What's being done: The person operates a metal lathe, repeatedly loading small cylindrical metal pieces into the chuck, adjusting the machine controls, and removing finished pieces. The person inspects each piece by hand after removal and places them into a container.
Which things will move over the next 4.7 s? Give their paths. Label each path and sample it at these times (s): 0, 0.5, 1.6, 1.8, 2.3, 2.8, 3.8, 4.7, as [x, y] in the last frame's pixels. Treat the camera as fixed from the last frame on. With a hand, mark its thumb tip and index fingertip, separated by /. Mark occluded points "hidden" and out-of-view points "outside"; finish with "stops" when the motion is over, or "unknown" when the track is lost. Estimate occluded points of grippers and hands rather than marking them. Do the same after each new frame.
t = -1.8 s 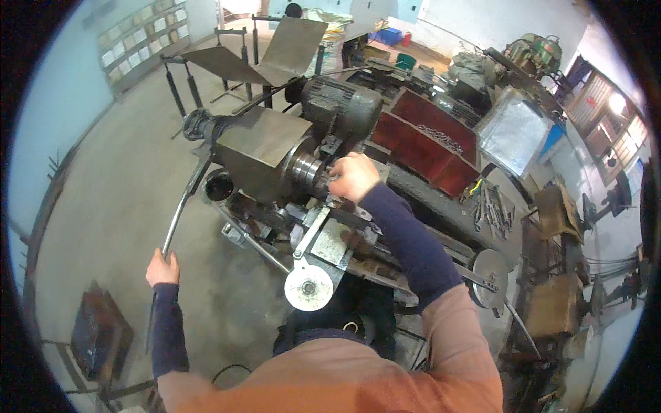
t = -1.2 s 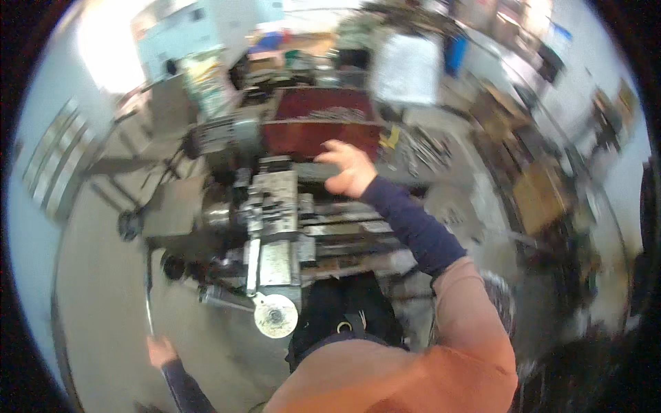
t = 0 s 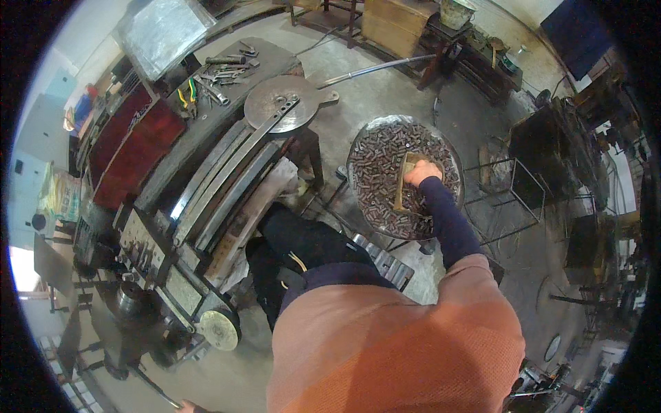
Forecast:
long curved metal clamping lever: [160, 391] outside outside outside outside outside outside outside
small cylindrical metal piece: hidden [365, 159] [259, 227] [259, 227] [257, 224] [254, 221] [159, 236] [165, 224]
left hand: [177, 399]/[177, 406] [176, 386]/[162, 379] [200, 288]/[208, 280] [202, 288]/[208, 280] [200, 290]/[211, 284] [195, 293]/[216, 289] [168, 377]/[161, 375] outside
right hand: [406, 177]/[418, 171] [371, 189]/[352, 167] [236, 302]/[209, 278] [234, 302]/[209, 279] [231, 303]/[209, 281] [228, 312]/[204, 289] [146, 283]/[138, 286] [146, 276]/[142, 276]

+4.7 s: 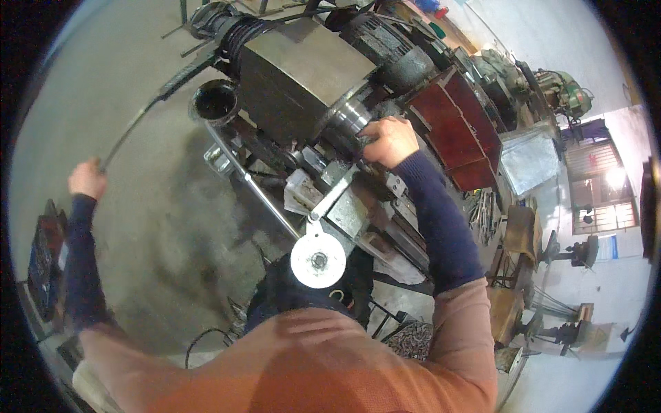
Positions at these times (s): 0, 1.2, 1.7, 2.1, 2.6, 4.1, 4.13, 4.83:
long curved metal clamping lever: [122, 139] [121, 123] stops
steel cross-slide lever with bright disc: [253, 186] [253, 186] [262, 194] [269, 198] [264, 192] [242, 203] [244, 205] [227, 233]
steel carriage lever with gray disc: hidden [474, 320] [458, 324] [449, 330] [470, 323] [467, 322] [464, 328] [446, 335]
small cylindrical metal piece: [362, 134] [330, 127] hidden hidden hidden hidden hidden hidden
left hand: [103, 172]/[98, 168] [188, 154]/[185, 148] [216, 131]/[209, 131] [215, 130]/[210, 132] [217, 127]/[211, 128] [167, 148]/[166, 147] [158, 157]/[158, 158] [134, 199]/[133, 192]
right hand: [367, 149]/[362, 138] [466, 311]/[473, 302] [453, 332]/[456, 336] [439, 336]/[443, 343] [465, 322]/[468, 324] [461, 322]/[467, 322] [458, 326]/[464, 327] [435, 350]/[438, 352]

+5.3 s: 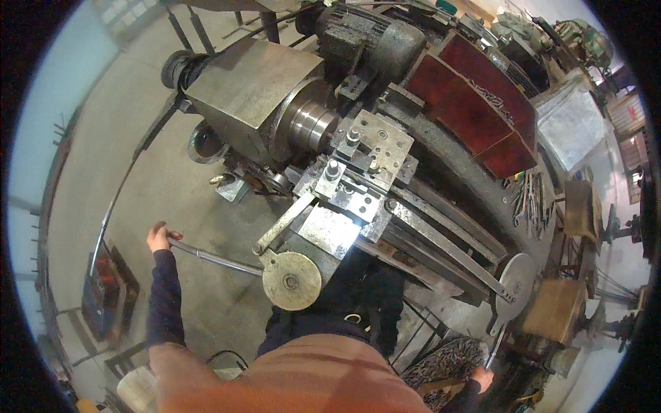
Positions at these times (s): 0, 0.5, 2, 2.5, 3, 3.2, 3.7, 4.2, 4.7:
long curved metal clamping lever: [126, 178] [126, 178] [142, 186] [121, 230] [121, 230] [121, 230] [121, 230] [121, 230] [140, 210]
steel cross-slide lever with bright disc: [210, 257] [209, 260] [165, 300] stops
steel carriage lever with gray disc: [496, 349] [525, 339] [517, 365] [517, 365] [517, 365] [517, 365] [517, 365] [517, 365] hidden
small cylindrical metal piece: hidden hidden [329, 128] [316, 194] [340, 249] [328, 245] [333, 265] [341, 220] [335, 135]
left hand: [162, 227]/[164, 222] [169, 222]/[167, 220] [131, 209]/[129, 215] [169, 220]/[169, 216] [323, 240]/[343, 257] [322, 244]/[330, 243] [320, 267]/[323, 264] [280, 247]/[283, 233] [136, 231]/[131, 219]
right hand: [482, 367]/[488, 372] [525, 341]/[530, 343] [332, 136]/[334, 132] [352, 243]/[323, 212] [345, 292]/[332, 256] [335, 293]/[328, 259] [342, 312]/[336, 273] [358, 266]/[343, 231] [341, 136]/[343, 131]

